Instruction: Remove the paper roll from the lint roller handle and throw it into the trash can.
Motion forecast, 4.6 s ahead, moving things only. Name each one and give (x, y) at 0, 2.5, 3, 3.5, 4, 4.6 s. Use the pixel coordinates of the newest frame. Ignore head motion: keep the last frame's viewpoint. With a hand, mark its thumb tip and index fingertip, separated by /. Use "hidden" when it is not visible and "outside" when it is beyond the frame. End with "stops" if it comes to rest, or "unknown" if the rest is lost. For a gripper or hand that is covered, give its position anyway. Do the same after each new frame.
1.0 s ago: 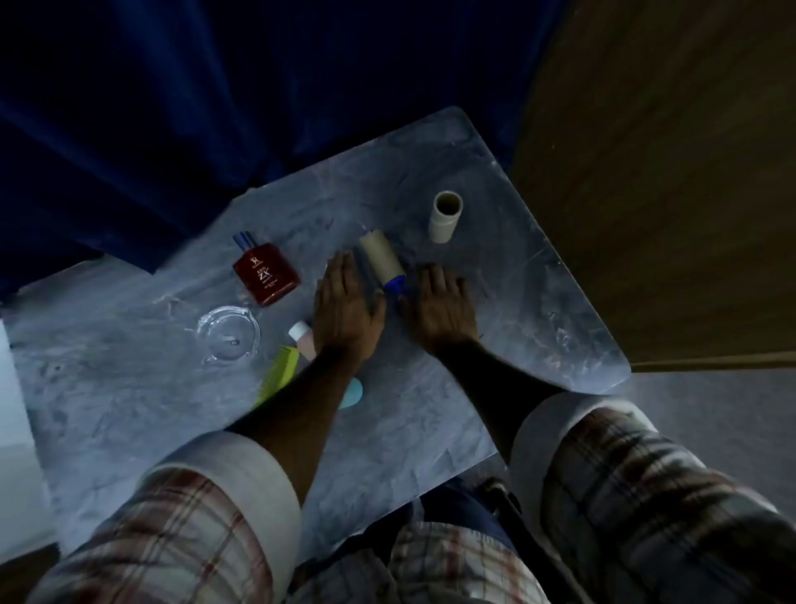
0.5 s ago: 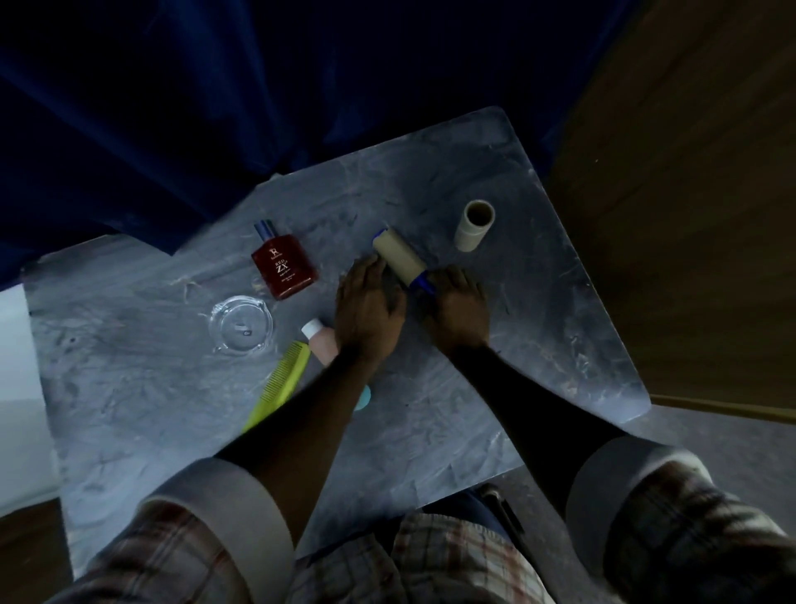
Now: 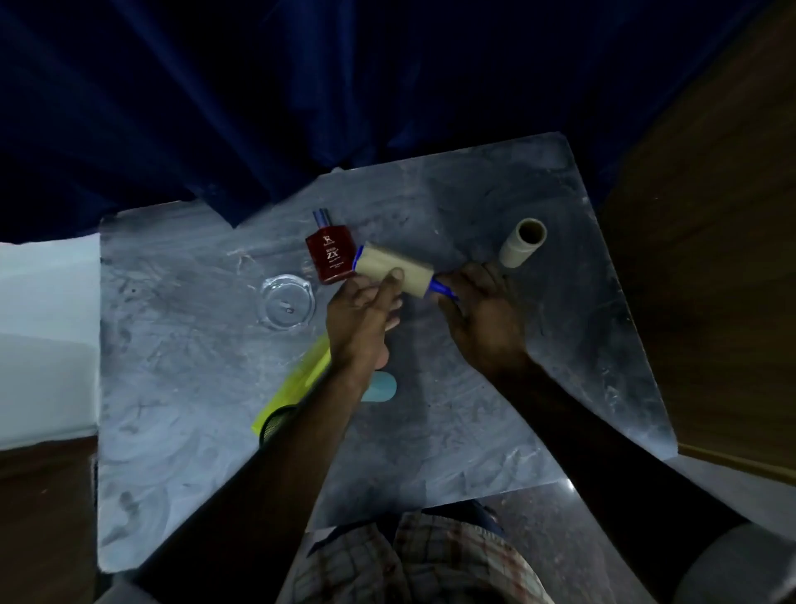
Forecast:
blue lint roller handle: (439, 288) hidden hidden outside outside outside
brown cardboard roll: (394, 270) hidden hidden outside outside outside

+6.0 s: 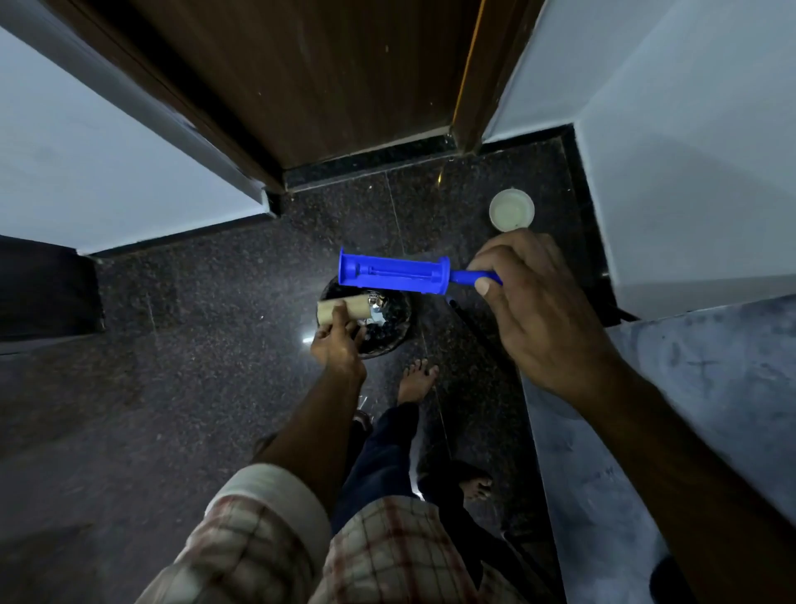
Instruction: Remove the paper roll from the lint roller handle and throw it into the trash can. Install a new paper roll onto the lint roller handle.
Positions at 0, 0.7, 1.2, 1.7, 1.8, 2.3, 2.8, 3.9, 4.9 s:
blue lint roller handle: (456, 276) (440, 299) (530, 316) outside outside outside outside outside hidden
brown cardboard roll: (345, 309) (360, 315) hidden hidden hidden hidden hidden hidden hidden
left hand: (345, 306)/(347, 314) (339, 307)/(347, 312) (415, 238)/(413, 214) outside outside outside outside outside unknown
right hand: (491, 279)/(482, 278) (464, 302)/(458, 296) (568, 330)/(557, 310) outside outside outside outside outside unknown

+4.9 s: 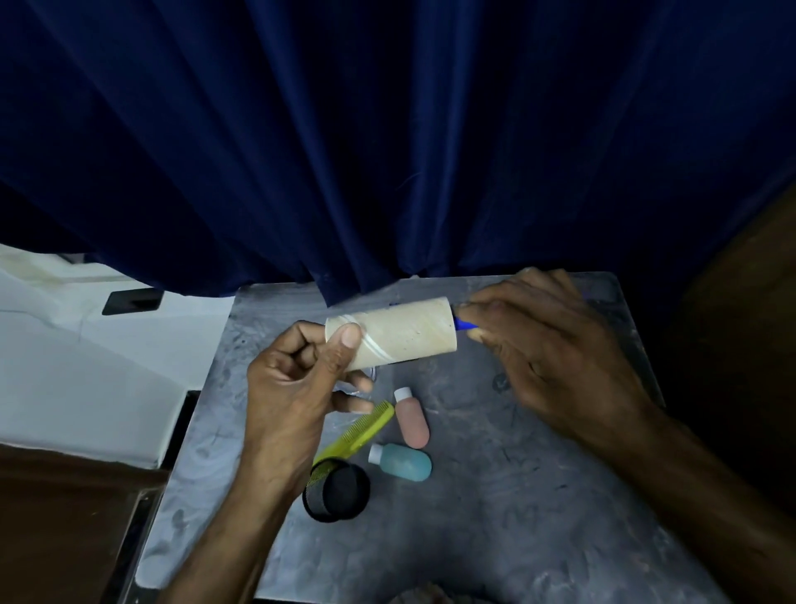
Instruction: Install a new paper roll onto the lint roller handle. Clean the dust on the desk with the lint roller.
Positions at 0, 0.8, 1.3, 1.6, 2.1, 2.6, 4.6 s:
blue lint roller handle: (464, 325) (500, 328) (516, 397) (517, 420) (488, 456) (482, 415) (568, 402)
white paper lint roll: (392, 333) (425, 332) (447, 386) (459, 397) (458, 413) (478, 375) (569, 371)
left hand: (350, 328)/(354, 339) (387, 381)/(386, 366) (411, 356)/(425, 354) (452, 376)/(433, 359) (449, 398)/(435, 377) (415, 386)/(394, 341) (475, 426)/(452, 355)
right hand: (489, 324)/(472, 315) (512, 333)/(496, 317) (526, 411)/(517, 397) (519, 435)/(513, 415) (484, 459)/(490, 450) (479, 420)/(485, 426) (570, 411)/(580, 416)

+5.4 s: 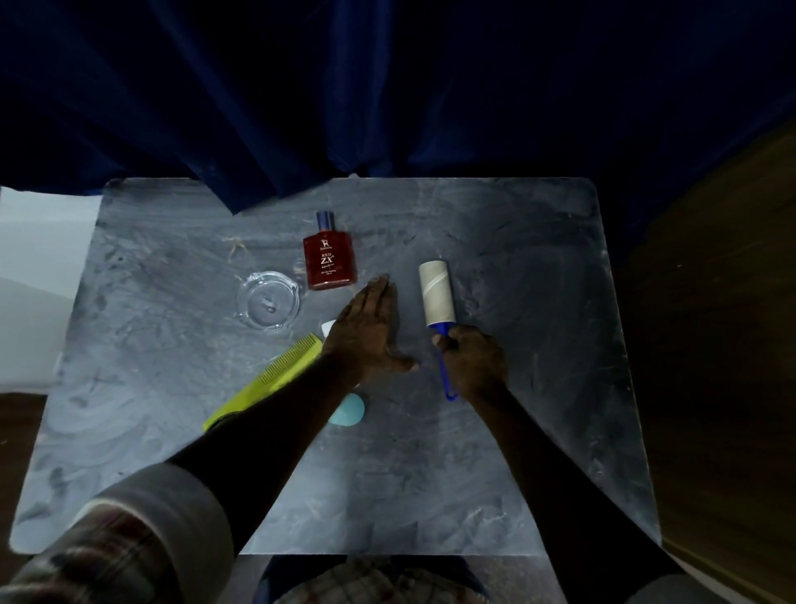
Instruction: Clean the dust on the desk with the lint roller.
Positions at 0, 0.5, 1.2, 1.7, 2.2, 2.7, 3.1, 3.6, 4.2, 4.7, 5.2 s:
blue lint roller handle: (443, 331) (558, 342) (501, 326) (416, 329) (475, 324) (584, 355) (551, 337) (433, 316) (510, 315) stops
white paper lint roll: (437, 293) (567, 305) (505, 288) (405, 291) (477, 285) (600, 320) (564, 302) (426, 278) (512, 277) stops
right hand: (439, 335)/(448, 343) (552, 355)/(553, 367) (498, 331)/(506, 344) (413, 333)/(424, 340) (471, 327)/(480, 340) (573, 356)/(577, 369) (546, 344)/(548, 351) (429, 319)/(441, 327) (503, 320)/(512, 333) unknown

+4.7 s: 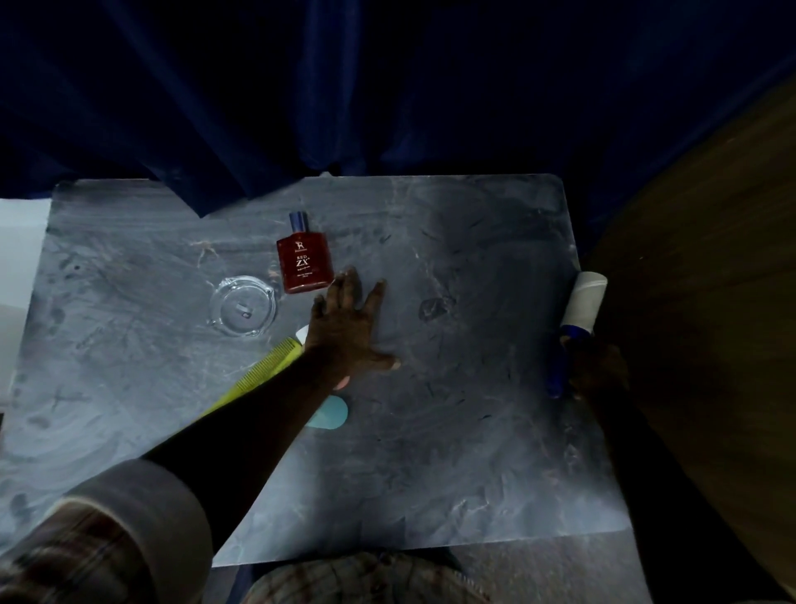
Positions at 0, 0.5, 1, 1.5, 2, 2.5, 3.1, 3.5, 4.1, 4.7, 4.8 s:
blue lint roller handle: (488, 308) (489, 305) (409, 305) (474, 300) (554, 324) (467, 301) (403, 304) (504, 284) (529, 290) (443, 278) (443, 278)
white paper lint roll: (490, 272) (491, 269) (400, 268) (476, 264) (566, 291) (466, 265) (386, 271) (505, 249) (537, 257) (439, 243) (439, 243)
left hand: (401, 362)/(379, 273) (399, 362)/(375, 273) (399, 360)/(375, 272) (401, 360)/(377, 271) (402, 362)/(379, 272) (400, 362)/(369, 270) (398, 362)/(357, 271) stops

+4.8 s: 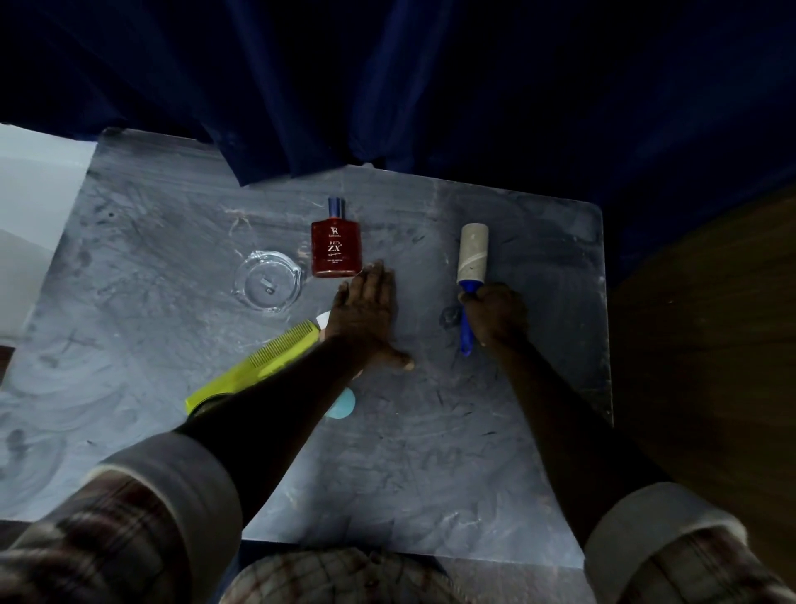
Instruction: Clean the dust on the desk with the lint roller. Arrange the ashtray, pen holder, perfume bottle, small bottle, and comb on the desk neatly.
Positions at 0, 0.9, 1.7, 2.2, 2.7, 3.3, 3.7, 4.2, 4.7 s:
clear glass ashtray: (267, 280) (267, 280) (259, 281) (208, 266) (111, 231) (74, 234) (132, 280) (156, 250) (162, 232)
left hand: (413, 362)/(386, 265) (320, 298)/(300, 255) (245, 280)/(237, 279) (187, 266)/(185, 261) (85, 230)/(75, 216) (51, 236)/(34, 226) (112, 284)/(107, 278) (129, 269)/(127, 251) (133, 251)/(136, 234)
right hand: (463, 291)/(477, 300) (472, 302)/(499, 323) (394, 286)/(419, 296) (232, 265)/(249, 277) (141, 226)/(161, 243) (110, 231)/(130, 244) (166, 279)/(180, 288) (191, 250)/(207, 251) (195, 235)/(215, 228)

